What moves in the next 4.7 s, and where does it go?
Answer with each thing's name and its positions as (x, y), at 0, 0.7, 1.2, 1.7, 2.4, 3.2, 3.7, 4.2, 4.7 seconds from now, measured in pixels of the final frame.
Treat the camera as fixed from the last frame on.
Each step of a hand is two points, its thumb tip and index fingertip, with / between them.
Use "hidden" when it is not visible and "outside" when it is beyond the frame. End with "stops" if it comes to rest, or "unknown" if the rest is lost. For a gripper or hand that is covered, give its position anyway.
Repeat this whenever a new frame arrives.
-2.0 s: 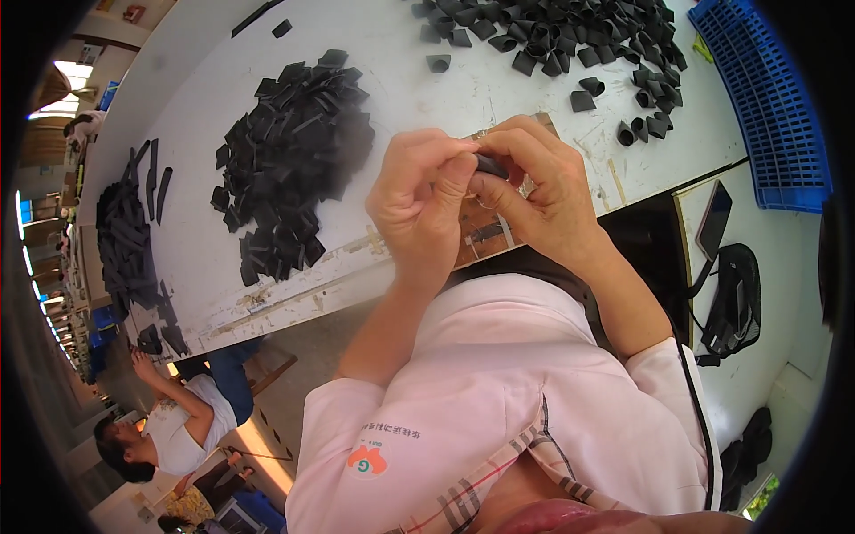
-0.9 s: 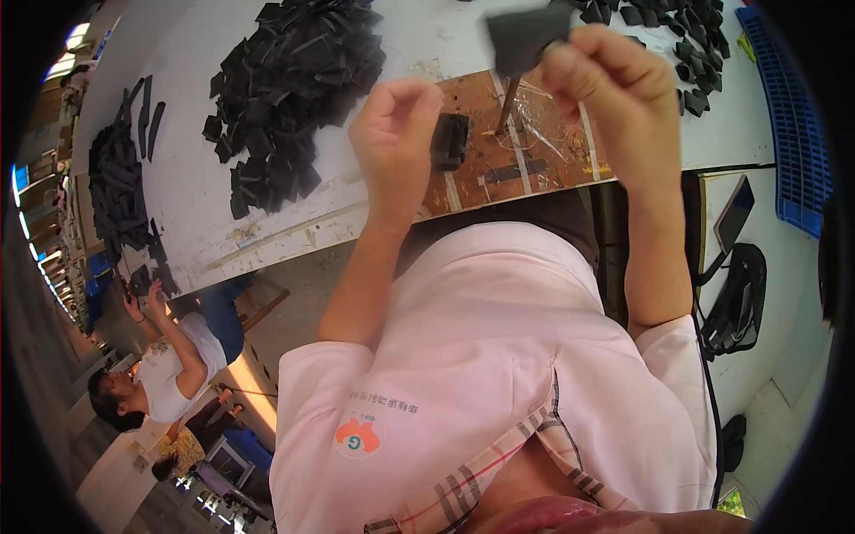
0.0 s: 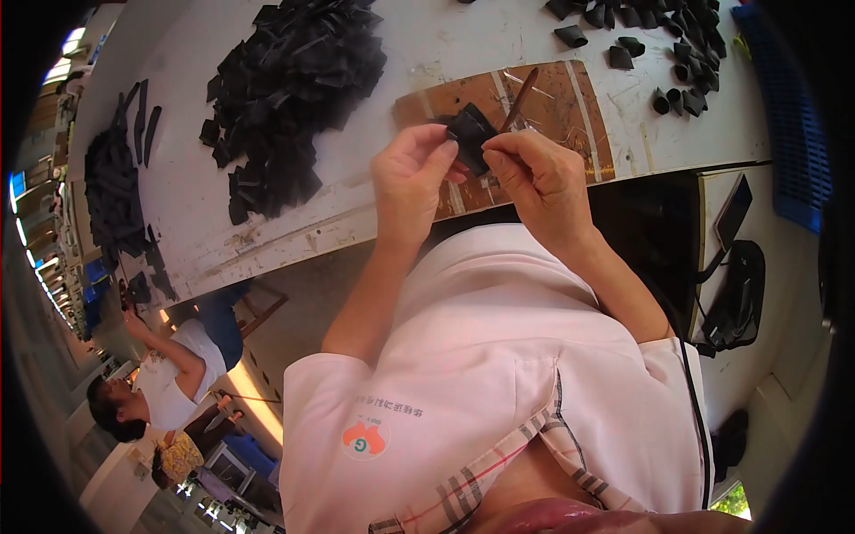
small black fabric sleeve: (470, 136) (511, 147) (504, 138) (508, 121) (506, 132) (522, 172) (518, 87) stops
left hand: (452, 140)/(452, 133) (505, 145)/(507, 146) (483, 132)/(478, 127) (505, 142)/(498, 125) (492, 136)/(482, 125) (504, 179)/(496, 160) (483, 75)/(486, 55) (511, 105)/(516, 75) (474, 95)/(477, 73)
right hand: (489, 162)/(496, 152) (514, 150)/(514, 140) (514, 134)/(511, 124) (519, 124)/(517, 113) (516, 118)/(514, 113) (532, 151)/(522, 159) (535, 52)/(544, 89) (536, 63)/(537, 101) (534, 51)/(535, 89)

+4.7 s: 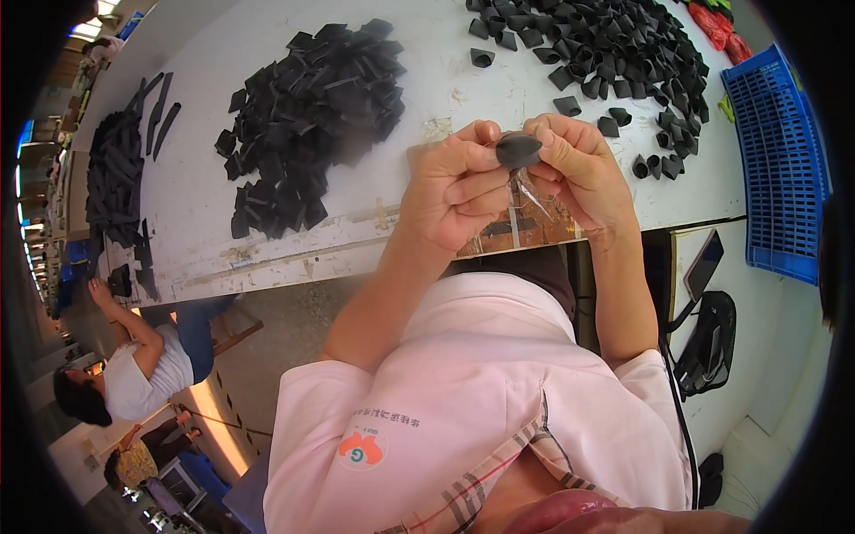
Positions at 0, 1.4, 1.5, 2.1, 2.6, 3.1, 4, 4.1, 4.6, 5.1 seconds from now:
small black fabric sleeve: (518, 151) (503, 159) (503, 159) (508, 161) (509, 151) (523, 147) (571, 122) (576, 120) (596, 110) (596, 110)
small black fabric sleeve: hidden hidden hidden hidden hidden hidden (457, 186) (458, 185) (467, 190) (481, 201)
left hand: (487, 155)/(493, 136) (483, 149)/(488, 134) (486, 152)/(490, 137) (487, 152)/(490, 141) (488, 148)/(492, 136) (494, 143)/(496, 136) (456, 214)/(458, 194) (452, 216)/(455, 200) (454, 200)/(453, 195) (472, 207)/(475, 201)
right hand: (540, 124)/(536, 155) (527, 162)/(526, 154) (531, 166)/(524, 162) (543, 167)/(533, 159) (526, 154)/(527, 151) (537, 159)/(536, 148) (625, 101)/(603, 99) (595, 131)/(578, 129) (497, 210)/(497, 207) (489, 218)/(495, 208)

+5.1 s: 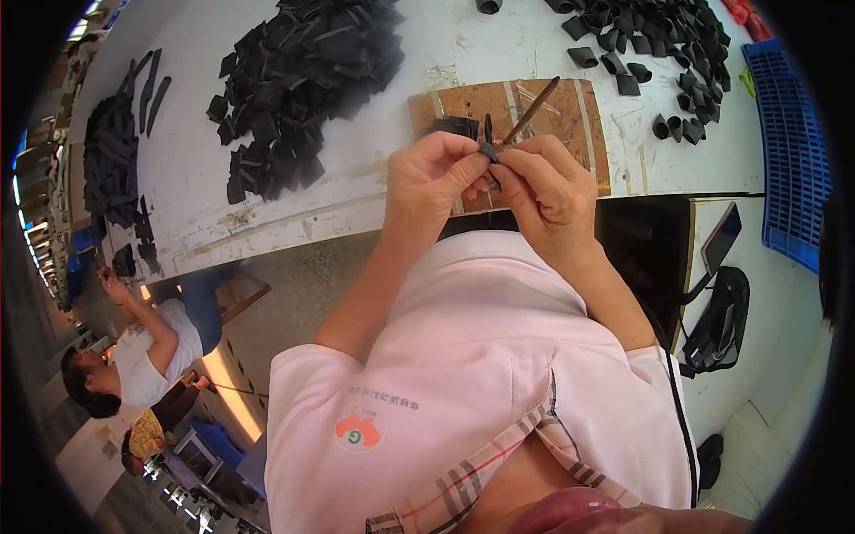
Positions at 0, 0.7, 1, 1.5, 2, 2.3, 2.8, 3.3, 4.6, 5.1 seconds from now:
small black fabric sleeve: (489, 152) (493, 136) (501, 151) (529, 144) (525, 107) (527, 105) (543, 111) (509, 87) (538, 94) (534, 89)
left hand: (479, 159)/(483, 153) (476, 150)/(476, 145) (494, 165)/(492, 141) (492, 128)/(505, 99) (494, 93)/(508, 69) (511, 97)/(514, 68) (538, 100)/(547, 73) (472, 74)/(473, 71) (526, 102)/(523, 104) (505, 92)/(500, 78)
right hand: (499, 172)/(505, 160) (504, 161)/(507, 143) (517, 151)/(516, 144) (557, 112)/(555, 146) (549, 75)/(547, 110) (547, 85)/(547, 106) (521, 138)/(557, 92) (540, 106)/(550, 90) (554, 104)/(561, 103) (548, 96)/(556, 98)

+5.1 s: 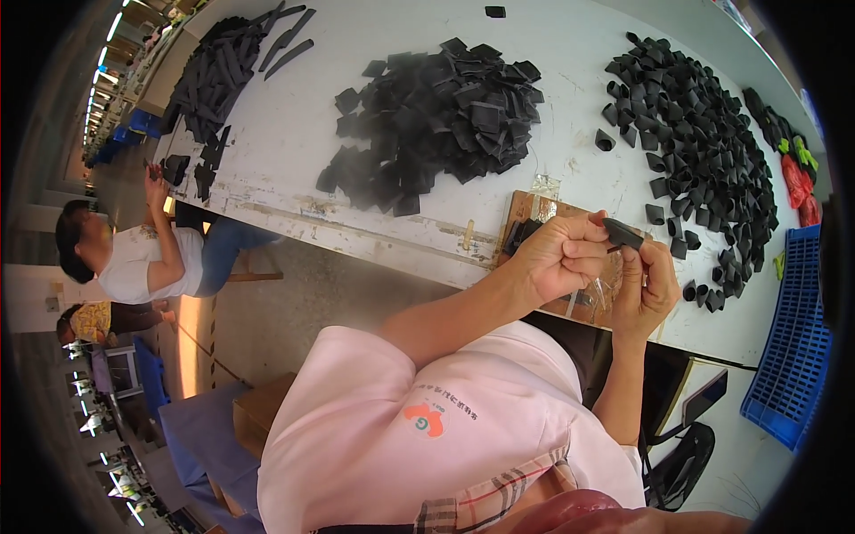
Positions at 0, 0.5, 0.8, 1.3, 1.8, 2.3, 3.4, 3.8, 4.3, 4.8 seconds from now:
small black fabric sleeve: hidden hidden hidden hidden (545, 240) (554, 250) (580, 279) (589, 259) (600, 275) (612, 247)
left hand: (603, 228)/(604, 216) (603, 232)/(614, 217) (597, 228)/(612, 210) (594, 230)/(608, 211) (534, 256)/(540, 244) (541, 242)/(537, 237) (574, 277)/(575, 274) (575, 260)/(577, 257) (583, 266)/(588, 259) (590, 228)/(610, 223)
right hand: (629, 244)/(633, 247) (630, 248)/(635, 249) (630, 244)/(633, 243) (627, 247)/(631, 246) (680, 233)/(667, 227) (576, 274)/(575, 272) (592, 278)/(594, 278) (591, 271)/(598, 267) (624, 274)/(614, 280) (637, 231)/(621, 260)

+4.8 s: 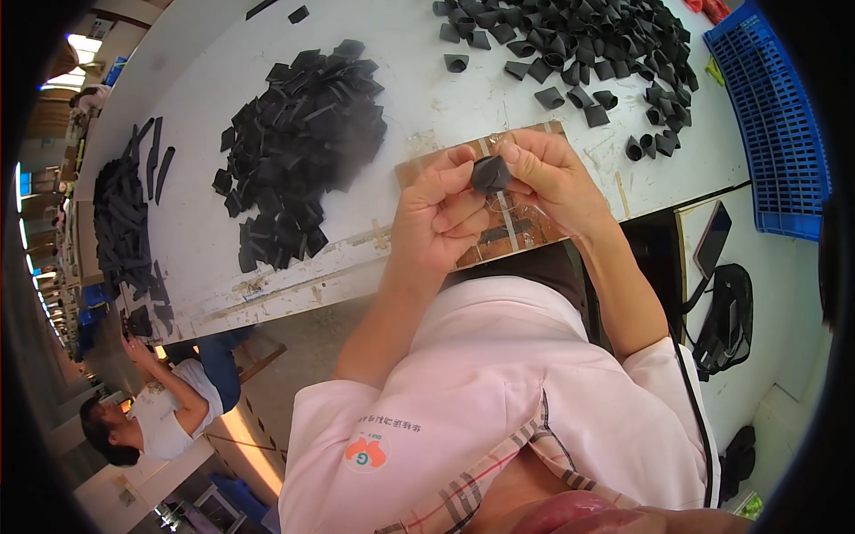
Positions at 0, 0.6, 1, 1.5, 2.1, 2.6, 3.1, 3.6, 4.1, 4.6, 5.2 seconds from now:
small black fabric sleeve: (490, 174) (498, 174) (473, 163) (472, 165) (497, 150) (561, 78) hidden hidden hidden hidden hidden
small black fabric sleeve: hidden hidden hidden hidden hidden (473, 204) (472, 197) (505, 208) (509, 215) (513, 214) (490, 176)
left hand: (456, 169)/(472, 151) (499, 170)/(496, 144) (434, 162)/(442, 147) (436, 167)/(441, 153) (492, 156)/(490, 144) (466, 172)/(459, 161) (459, 188)/(454, 190) (491, 208)/(481, 203) (497, 216)/(497, 213) (504, 211)/(504, 194) (457, 167)/(472, 146)
right hand: (504, 140)/(510, 179) (511, 184)/(523, 150) (495, 176)/(503, 160) (500, 176)/(502, 166) (502, 163)/(509, 164) (571, 94)/(554, 110) (491, 224)/(504, 206) (505, 219)/(519, 224) (513, 225)/(516, 212) (524, 200)/(523, 197) (505, 145)/(508, 178)

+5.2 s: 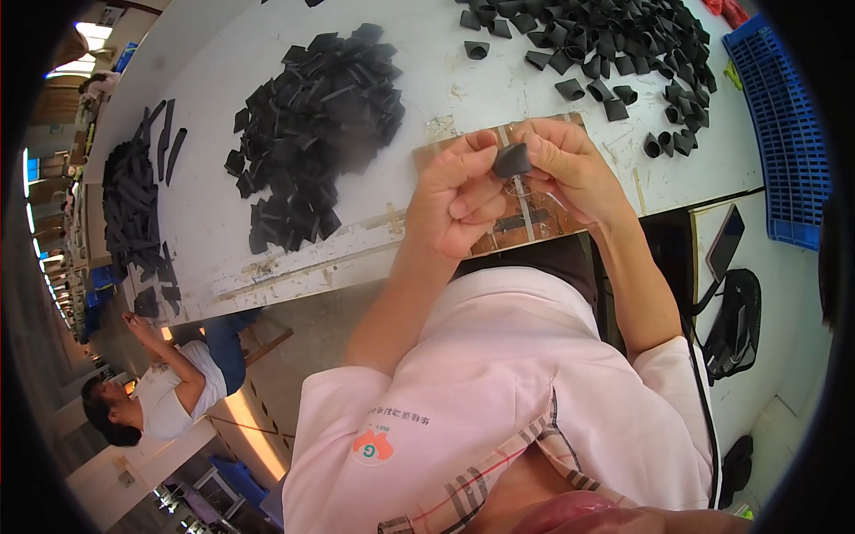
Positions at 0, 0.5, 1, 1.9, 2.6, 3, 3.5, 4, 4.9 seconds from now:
small black fabric sleeve: (512, 160) (525, 156) (505, 153) (520, 145) (524, 107) hidden hidden hidden hidden
small black fabric sleeve: (453, 182) (453, 182) (453, 182) (453, 182) (453, 182) (457, 189) (533, 202) (528, 193) (524, 185)
left hand: (477, 150)/(492, 129) (507, 144)/(509, 132) (460, 150)/(470, 141) (509, 145)/(505, 144) (460, 150)/(455, 144) (442, 165)/(437, 161) (506, 194)/(507, 188) (516, 196)/(518, 193) (499, 178)/(501, 171)
right hand: (528, 130)/(529, 164) (513, 178)/(532, 141) (521, 163)/(533, 156) (527, 158)/(532, 152) (555, 115)/(549, 113) (528, 185)/(521, 189) (530, 186)/(519, 191) (529, 191)/(535, 183) (545, 167)/(535, 186)

